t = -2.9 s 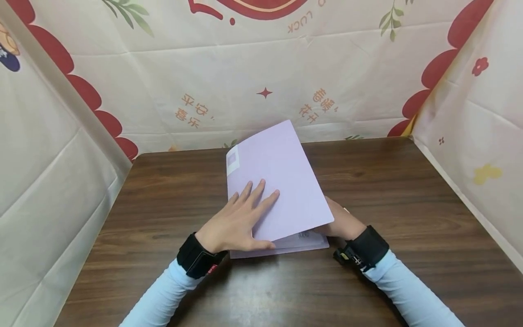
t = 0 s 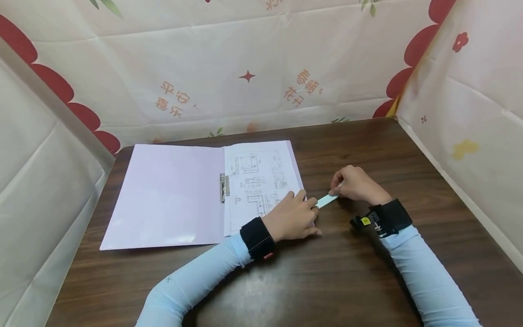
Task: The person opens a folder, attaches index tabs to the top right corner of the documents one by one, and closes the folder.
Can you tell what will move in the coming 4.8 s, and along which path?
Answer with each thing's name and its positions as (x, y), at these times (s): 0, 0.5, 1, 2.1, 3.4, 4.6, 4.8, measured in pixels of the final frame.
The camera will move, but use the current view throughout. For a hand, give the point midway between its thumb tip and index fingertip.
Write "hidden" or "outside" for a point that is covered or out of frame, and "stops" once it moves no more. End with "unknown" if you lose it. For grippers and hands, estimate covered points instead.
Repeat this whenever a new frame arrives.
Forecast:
technical drawing sheet: (261, 182) (261, 182) (261, 182) (261, 182) (261, 182) (255, 171) (227, 168)
pale green index tab: (329, 198) (344, 174) (289, 145) (285, 145) (290, 143) (293, 129) (257, 132)
left hand: (324, 225) (320, 208) (283, 197) (281, 201) (281, 201) (244, 213) (214, 217)
right hand: (340, 191) (350, 169) (297, 146) (292, 141) unknown

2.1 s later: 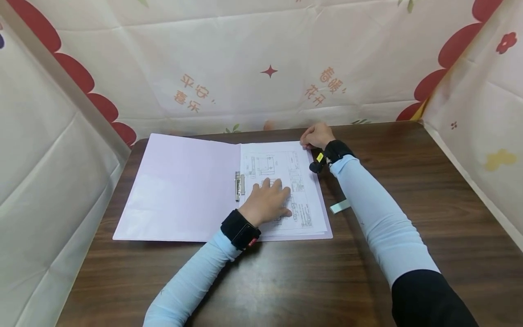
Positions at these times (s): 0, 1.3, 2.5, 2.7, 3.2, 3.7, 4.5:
technical drawing sheet: (279, 177) (279, 177) (275, 172) (247, 167) (211, 185) stops
pale green index tab: (305, 145) (310, 144) (316, 129) (278, 131) (188, 136) stops
left hand: (298, 203) (298, 204) (261, 214) (230, 217) (210, 236) (286, 219) (346, 229)

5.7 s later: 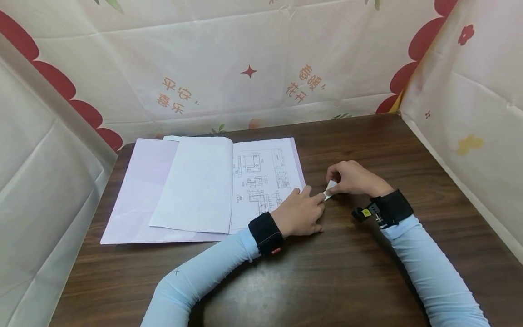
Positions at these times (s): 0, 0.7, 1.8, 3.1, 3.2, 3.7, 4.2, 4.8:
pale green index tab: (331, 186) (339, 183) (291, 141) (289, 141) (289, 141) (297, 140) stops
left hand: (330, 220) (330, 220) (289, 209) (288, 210) (287, 210) (288, 211) (291, 210) (263, 207)
right hand: (337, 189) (346, 182) (296, 138) (300, 137) (301, 136) (300, 152) (296, 206) (304, 186)

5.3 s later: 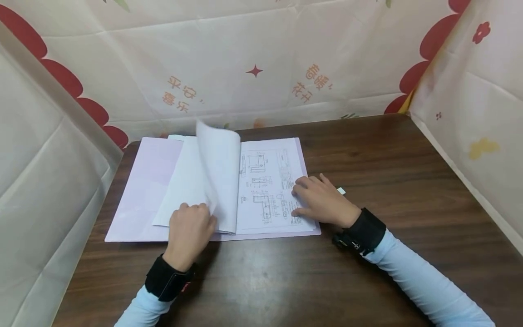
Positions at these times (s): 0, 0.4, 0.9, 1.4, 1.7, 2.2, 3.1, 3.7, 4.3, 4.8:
technical drawing sheet: (220, 177) (204, 185) (196, 185) stops
pale green index tab: (201, 123) (177, 133) (175, 138) stops
pale green index tab: hidden hidden hidden hidden (333, 194) (336, 192) (345, 166) (296, 141) stops
left hand: (215, 220) (201, 230) (256, 217) (323, 211) (330, 215) (330, 220) (330, 213) (286, 207) stops
right hand: (301, 205) (302, 204) (329, 187) (339, 191) (341, 189) (343, 192) (348, 169) (302, 137) (300, 139) (306, 138)

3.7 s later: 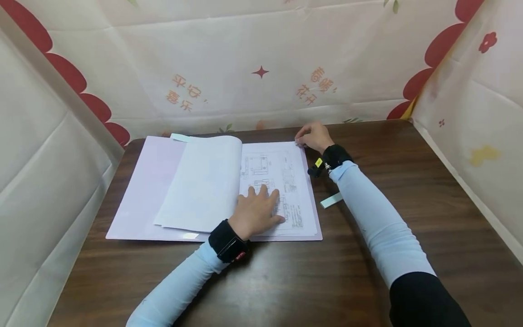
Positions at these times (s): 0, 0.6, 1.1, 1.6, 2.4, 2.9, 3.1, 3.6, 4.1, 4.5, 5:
technical drawing sheet: (277, 180) (277, 180) (277, 180) (277, 180) (274, 182) (274, 180) (271, 176) (226, 169) (206, 184) stops
pale green index tab: (300, 143) (298, 144) (299, 144) (302, 143) (308, 142) (308, 142) (308, 142) (204, 101) (178, 138) stops
left hand: (289, 208) (288, 208) (287, 208) (289, 207) (285, 221) (269, 219) (263, 215) (217, 223) (211, 233) (231, 221) (327, 220)
right hand: (305, 140) (303, 142) (309, 141) (306, 141) (307, 212) (316, 190) (307, 209) (305, 212) (305, 212) (334, 195) (344, 194)

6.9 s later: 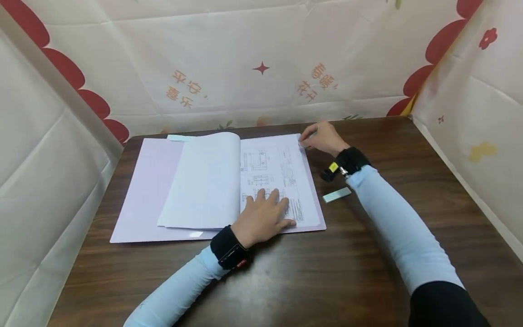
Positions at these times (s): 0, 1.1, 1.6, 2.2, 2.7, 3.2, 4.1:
technical drawing sheet: (277, 177) (277, 177) (277, 177) (277, 177) (275, 178) (275, 175) (207, 182)
pale green index tab: (306, 139) (297, 139) (298, 139) (305, 139) (305, 139) (305, 139) (186, 137)
left hand: (299, 213) (296, 215) (296, 216) (294, 216) (292, 220) (271, 209) (208, 231)
right hand: (310, 143) (302, 138) (308, 135) (306, 168) (305, 208) (312, 186) (313, 199)

